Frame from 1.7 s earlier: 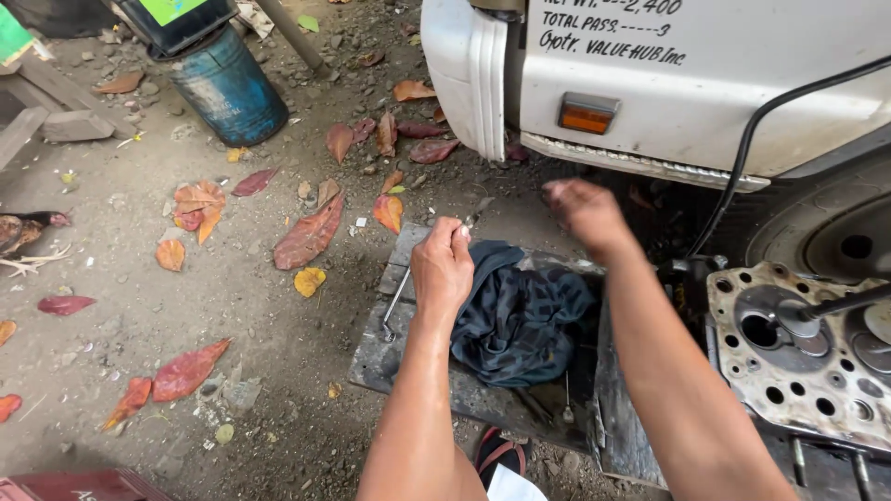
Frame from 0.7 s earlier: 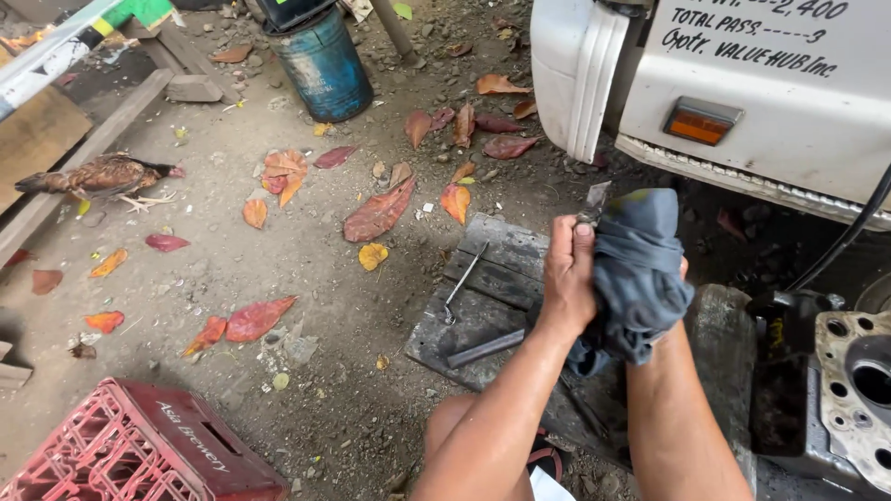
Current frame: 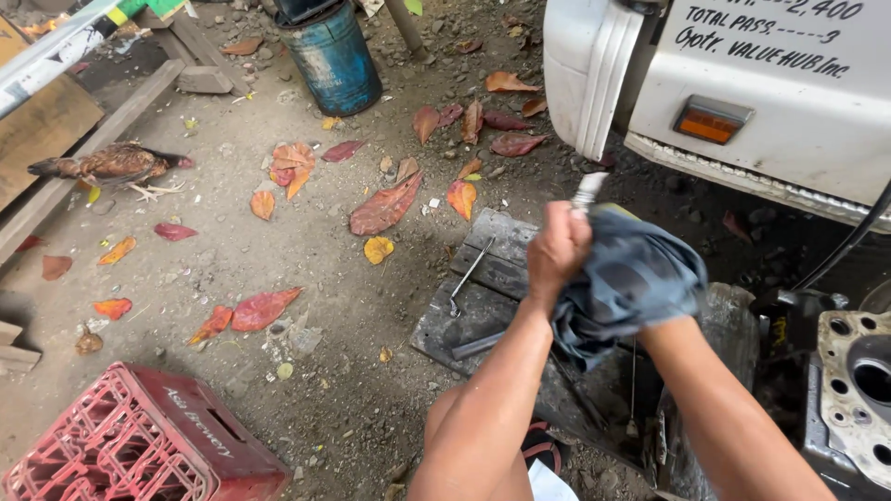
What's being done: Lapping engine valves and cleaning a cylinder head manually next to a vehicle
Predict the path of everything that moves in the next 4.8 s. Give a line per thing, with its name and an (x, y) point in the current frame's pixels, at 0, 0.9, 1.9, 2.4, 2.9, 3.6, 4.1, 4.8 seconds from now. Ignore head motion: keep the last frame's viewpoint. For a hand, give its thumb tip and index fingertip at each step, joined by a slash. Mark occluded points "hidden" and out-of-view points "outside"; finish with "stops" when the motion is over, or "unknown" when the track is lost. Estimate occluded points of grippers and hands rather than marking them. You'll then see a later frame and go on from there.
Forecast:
dark blue rag: (626, 283) (633, 286) (629, 265) (614, 289) (601, 300) (569, 299) (611, 311) (611, 311)
small scraper blade: (586, 193) hidden (576, 199) (569, 211) (567, 210) (559, 246) (749, 331) (841, 361)
left hand: (585, 215)/(578, 212) (587, 268)/(602, 260) (565, 220)/(580, 229) (574, 234)/(586, 242) (560, 229)/(569, 236) (553, 251)/(560, 260) (740, 349)/(752, 343) (823, 372)/(821, 350)
right hand: (624, 302)/(617, 287) (629, 244)/(630, 251) (667, 247)/(687, 224) (692, 187)/(663, 191) (636, 276)/(625, 269) (576, 315)/(601, 278) (759, 335)/(762, 324) outside

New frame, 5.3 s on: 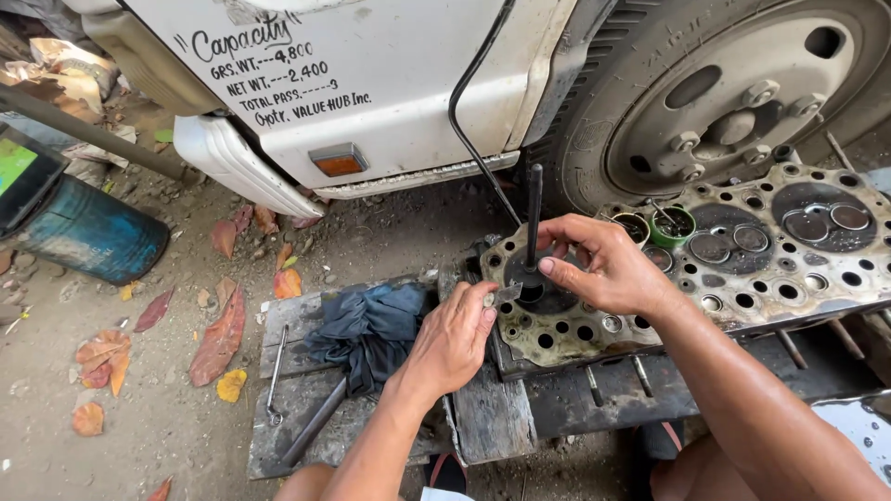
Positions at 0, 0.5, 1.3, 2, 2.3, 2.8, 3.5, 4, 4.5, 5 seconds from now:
small scraper blade: (503, 294) (507, 300) (507, 296) (436, 292) (422, 256) (219, 368) (251, 418) (244, 435) (270, 397) (467, 235)
black valve lapping stick with suction cup: (533, 223) (538, 221) (540, 220) (698, 117) (516, 225) (342, 408) (329, 455) (331, 466) (371, 444) (557, 301)
left hand: (489, 306)/(493, 286) (502, 314)/(498, 296) (501, 306)/(497, 296) (436, 312)/(453, 320) (496, 281)/(467, 276) (277, 345)/(280, 361) (309, 407)/(296, 421) (308, 418)/(294, 430) (344, 391)/(326, 401) (525, 237)/(515, 253)
right hand: (544, 266)/(536, 241) (538, 264)/(534, 255) (540, 263)/(538, 259) (628, 194)/(634, 191) (553, 283)/(557, 278) (626, 145)/(647, 207) (574, 222)/(590, 254) (545, 274)/(514, 228) (704, 216)/(707, 150) (636, 256)/(640, 173)

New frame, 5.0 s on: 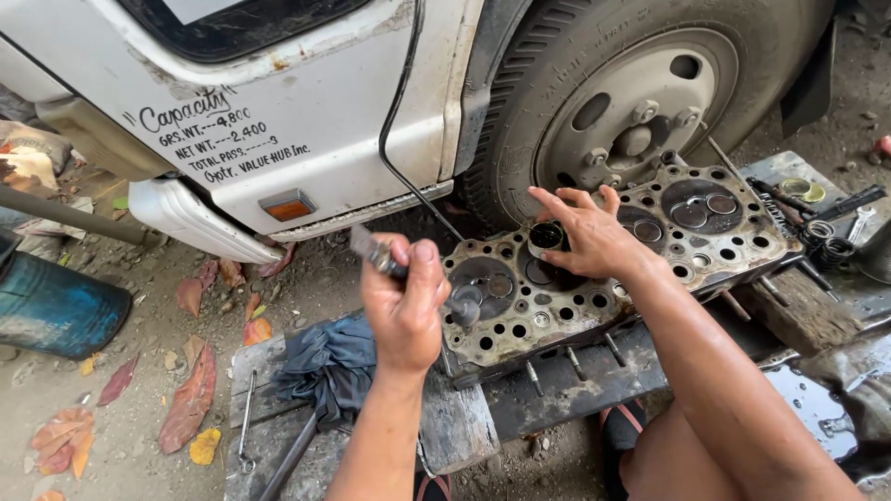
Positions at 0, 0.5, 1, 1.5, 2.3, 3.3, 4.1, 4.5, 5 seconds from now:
small scraper blade: (373, 250) (443, 194) (447, 173) (454, 165) (468, 166) (469, 166) (473, 178) (473, 170) (464, 184)
black valve lapping stick with suction cup: (439, 289) (467, 232) (476, 217) (486, 217) (494, 224) hidden hidden (488, 241) hidden
left hand: (421, 247)/(413, 260) (480, 191)/(472, 207) (495, 174)/(476, 187) (494, 171)/(482, 190) (502, 171)/(491, 191) (493, 166)/(491, 186) (495, 173)/(495, 196) (497, 172)/(495, 198) (488, 178)/(488, 206)
right hand: (549, 258)/(540, 189) (546, 235)/(543, 189) (486, 271)/(490, 269) (499, 281)/(505, 279) (512, 285)/(514, 283) (504, 287)/(512, 286) (508, 284)/(510, 280) (515, 263)/(505, 250) (487, 294)/(492, 279)

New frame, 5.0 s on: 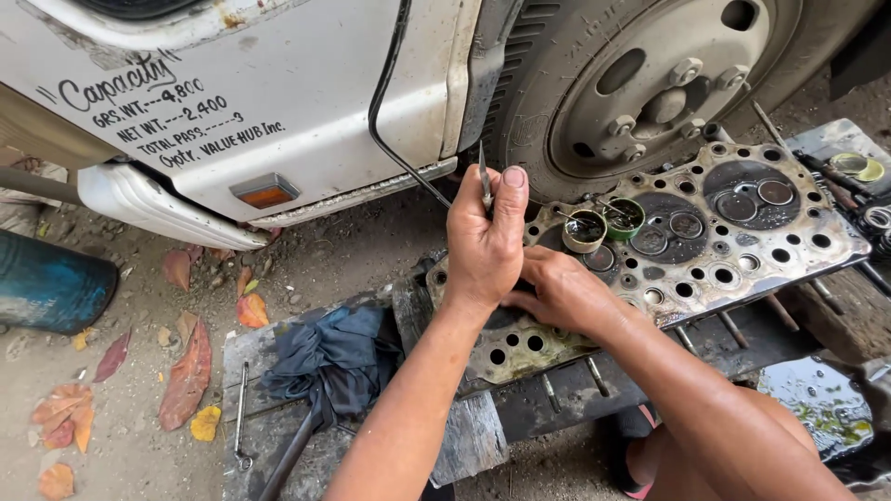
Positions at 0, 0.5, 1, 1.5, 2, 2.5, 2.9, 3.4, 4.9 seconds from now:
small scraper blade: (484, 181) (484, 188) (501, 178) (503, 173) (486, 187) (333, 327) (410, 373) (385, 425) hidden
black valve lapping stick with suction cup: hidden hidden hidden hidden (520, 235) (519, 238) (524, 232) (518, 232) (561, 138)
steel engine valve: hidden hidden hidden hidden hidden (516, 291) (516, 291) (516, 291) (514, 260)
left hand: (517, 175)/(514, 210) (511, 184)/(510, 214) (524, 177)/(523, 206) (526, 174)/(523, 203) (538, 186)/(509, 202) (331, 336)/(346, 349) (412, 384)/(407, 374) (374, 426)/(375, 425) (387, 382)/(400, 372)
right hand: (505, 303)/(512, 284) (513, 295)/(523, 286) (515, 298)/(520, 290) (515, 300)/(514, 296) (549, 258)/(540, 257) (520, 281)/(511, 262) (519, 281)/(514, 269) (521, 278)/(515, 264) (510, 219)/(517, 216)

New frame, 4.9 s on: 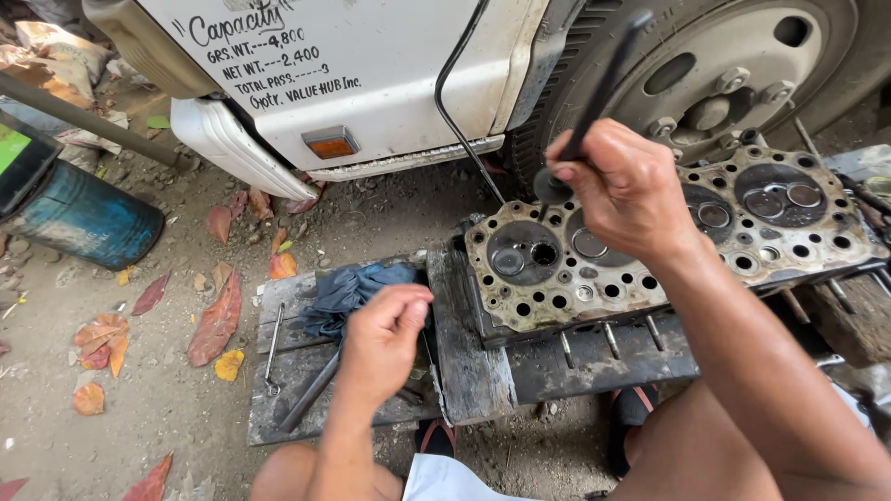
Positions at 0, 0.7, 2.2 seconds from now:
black valve lapping stick with suction cup: (596, 100) (510, 366) outside
steel engine valve: (544, 206) (468, 157) (703, 286)
left hand: (422, 307)/(433, 301) (517, 379)/(522, 344) (543, 285)/(530, 287)
right hand: (546, 166)/(552, 166) (512, 324)/(485, 313) (787, 252)/(756, 240)

